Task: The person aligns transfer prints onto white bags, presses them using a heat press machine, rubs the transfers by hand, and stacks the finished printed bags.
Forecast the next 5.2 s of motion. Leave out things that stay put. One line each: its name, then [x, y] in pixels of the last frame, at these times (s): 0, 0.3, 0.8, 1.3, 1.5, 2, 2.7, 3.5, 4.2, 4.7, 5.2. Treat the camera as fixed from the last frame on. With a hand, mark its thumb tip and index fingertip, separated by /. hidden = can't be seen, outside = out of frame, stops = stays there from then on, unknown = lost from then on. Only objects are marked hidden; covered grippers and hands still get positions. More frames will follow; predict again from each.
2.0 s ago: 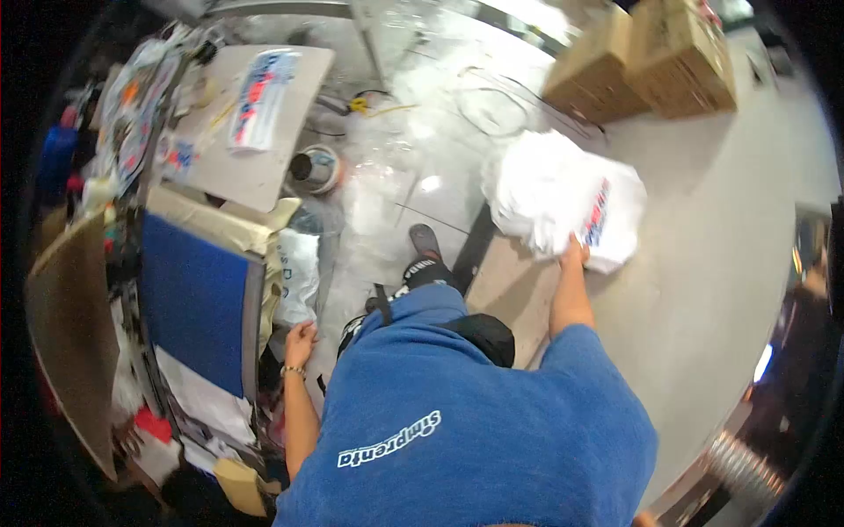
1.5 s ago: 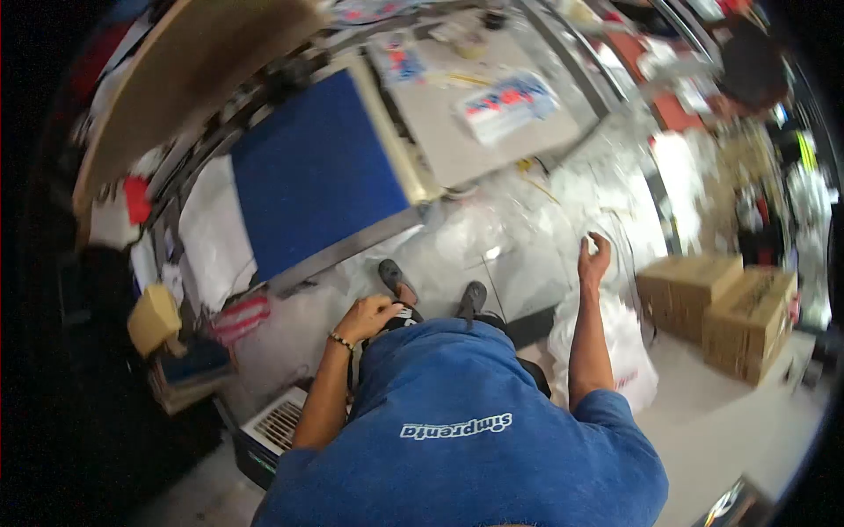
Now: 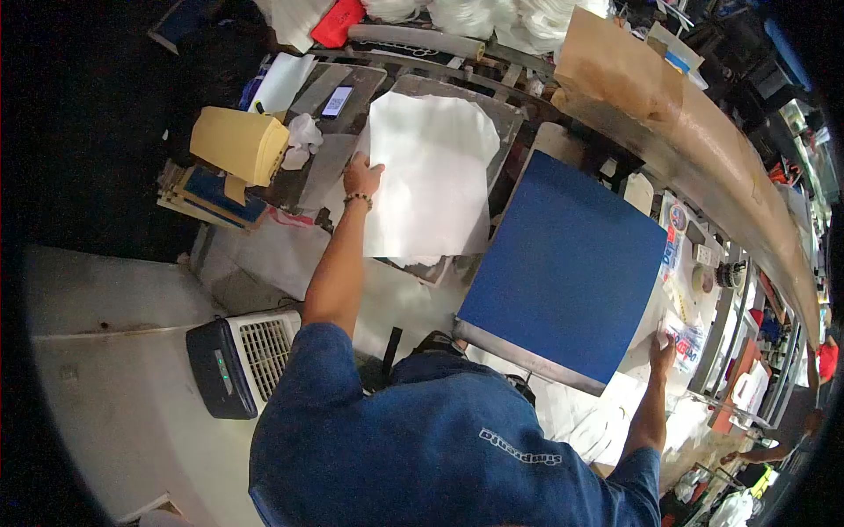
white tote bag: [427, 178] [407, 196] [409, 341] [563, 318] [560, 284] [556, 276] [572, 295] [565, 286] stops
DepEd logo transfer film: [683, 343] [682, 346] [679, 341] [699, 378] [708, 370] [606, 295] [611, 292] [598, 297] [585, 287] stops
left hand: [384, 165]/[366, 161] [373, 198]/[362, 178] [351, 417]/[340, 397] [536, 298]/[515, 302] [543, 252]/[521, 259] [539, 238]/[522, 235] [586, 313]/[605, 278] [575, 306]/[591, 278] [541, 261]/[541, 240] [538, 258]/[542, 240] [791, 314]/[832, 239]
right hand: [654, 334]/[668, 328] [655, 331]/[669, 328] [676, 338]/[679, 340] [700, 381]/[707, 381] [689, 374]/[699, 371] [566, 298]/[572, 276] [563, 394]/[573, 383] [601, 381]/[596, 392] [606, 316]/[622, 299] [612, 318]/[629, 303] [641, 323]/[648, 312]

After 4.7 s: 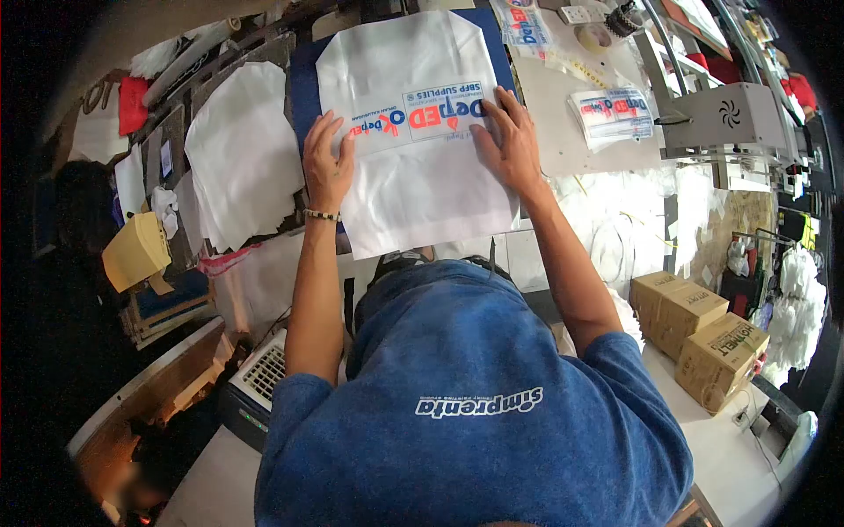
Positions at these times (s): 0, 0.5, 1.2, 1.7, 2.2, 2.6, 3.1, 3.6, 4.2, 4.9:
white tote bag: [415, 132] [415, 132] [415, 132] hidden hidden hidden hidden hidden hidden [392, 189]
heat press upper platen with handle: [170, 8] [170, 8] [481, 146] [426, 137] [399, 140] [403, 131] [405, 131] [413, 122] [415, 211] [357, 42]
right hand: [477, 126]/[486, 98] [516, 108]/[518, 92] [543, 157]/[504, 158] [571, 193]/[554, 198] [400, 301]/[433, 282] [402, 290]/[432, 278] [398, 295]/[433, 280] [404, 294]/[438, 275] [404, 505]/[451, 313] unknown

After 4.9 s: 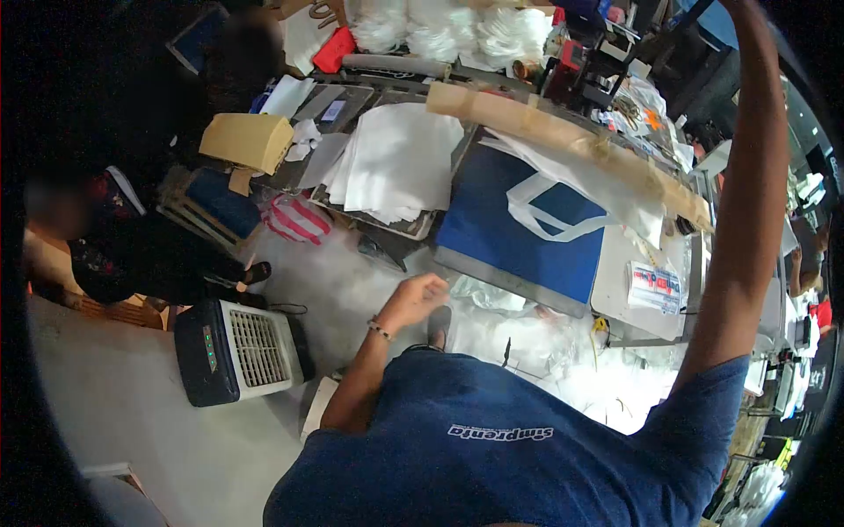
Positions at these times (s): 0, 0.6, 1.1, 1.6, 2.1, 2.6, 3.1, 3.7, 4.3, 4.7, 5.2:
white tote bag: [580, 191] [580, 97] [615, 109] [600, 131] [563, 205] [552, 237] [538, 225] stops
DepEd logo transfer film: hidden hidden hidden hidden [583, 187] [560, 226] [544, 217] stops
heat press upper platen with handle: [574, 142] [570, 72] stops
left hand: [445, 290]/[442, 283] [472, 268]/[471, 258] [519, 72]/[524, 31] [494, 100]/[502, 93] [463, 215]/[466, 213] [494, 264]/[496, 249] [549, 234]/[555, 211] [523, 215]/[526, 195] [498, 185]/[498, 171] stops

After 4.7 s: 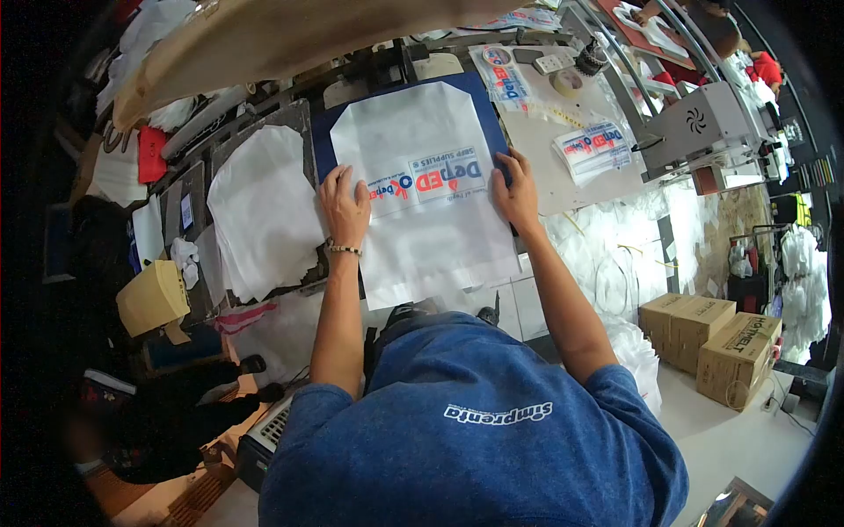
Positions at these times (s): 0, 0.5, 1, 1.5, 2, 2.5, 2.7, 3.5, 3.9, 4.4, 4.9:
right hand: [497, 169]/[501, 151] [497, 169]/[502, 150] [497, 169]/[501, 153] [497, 168]/[501, 152] [497, 169]/[501, 152] [494, 167]/[501, 152] [485, 171]/[500, 152] [471, 187]/[498, 150] stops

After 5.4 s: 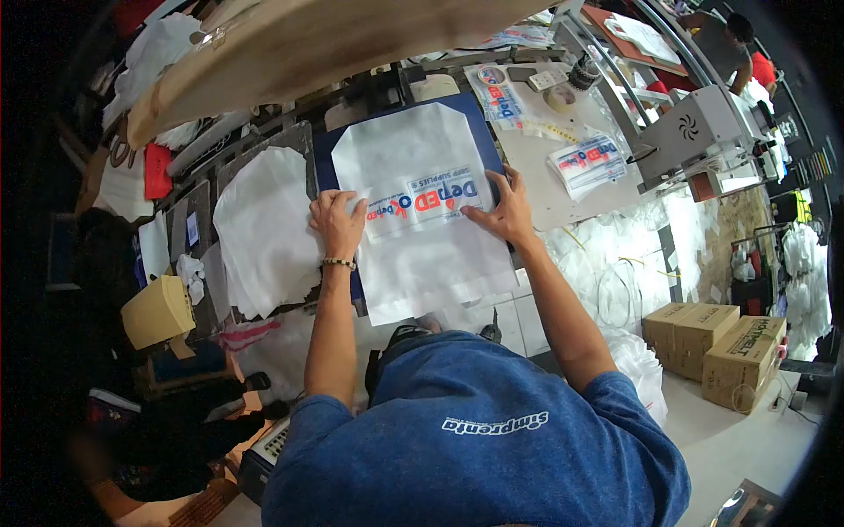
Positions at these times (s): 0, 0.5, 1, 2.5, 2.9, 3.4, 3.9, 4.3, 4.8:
white tote bag: [423, 212] [423, 212] [423, 212] [423, 212] [423, 212] [521, 234] [689, 404] [645, 415] [613, 352]
DepEd logo transfer film: [421, 200] [423, 200] [429, 199] [449, 223] hidden hidden hidden hidden hidden
left hand: [360, 201]/[351, 193] [387, 204]/[386, 207] [421, 235]/[424, 234] [455, 268]/[453, 266] [496, 339]/[496, 337] [429, 339]/[425, 338] [404, 328]/[403, 330] [459, 325]/[455, 319] [387, 369]/[388, 371]
right hand: [467, 209]/[490, 169] [467, 208]/[489, 169] [467, 209]/[490, 170] [495, 187]/[491, 171] [501, 178]/[497, 180] [561, 217]/[565, 219] [655, 414]/[653, 421] [611, 427]/[609, 438] [641, 342]/[646, 342]

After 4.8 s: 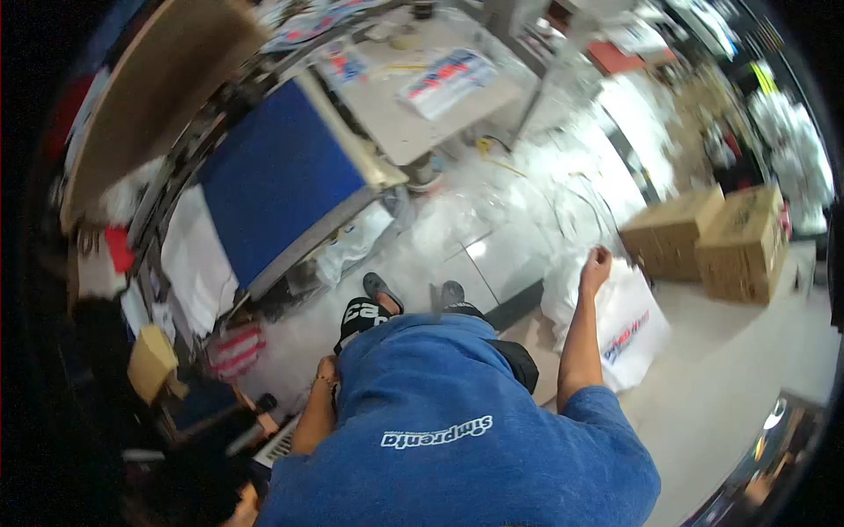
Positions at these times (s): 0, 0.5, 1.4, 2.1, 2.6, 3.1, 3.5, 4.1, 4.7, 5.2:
white tote bag: [198, 260] [198, 260] [192, 261] [257, 264] [294, 192] stops
DepEd logo transfer film: [447, 82] [447, 82] [447, 82] [447, 82] [447, 82] [447, 78] [424, 68] [280, 178] [283, 162] [280, 172]
DepEd logo transfer film: hidden hidden hidden hidden hidden hidden hidden [284, 184] [302, 180] [295, 186]
left hand: [333, 350]/[337, 352] [208, 287]/[214, 299] [171, 277]/[168, 283] [206, 300]/[198, 290] [236, 204]/[231, 208] [235, 211]/[226, 213] [234, 214]/[222, 214] [263, 189]/[256, 181] [250, 182]/[247, 185] [243, 193]/[240, 191]
right hand: [592, 249]/[598, 248] [311, 161]/[310, 134] [308, 156]/[311, 129] [418, 108]/[431, 90] [418, 103]/[426, 96] [419, 95]/[424, 90] [386, 92]/[393, 90] [292, 160]/[297, 136] [320, 163]/[336, 132] [317, 168]/[324, 127]

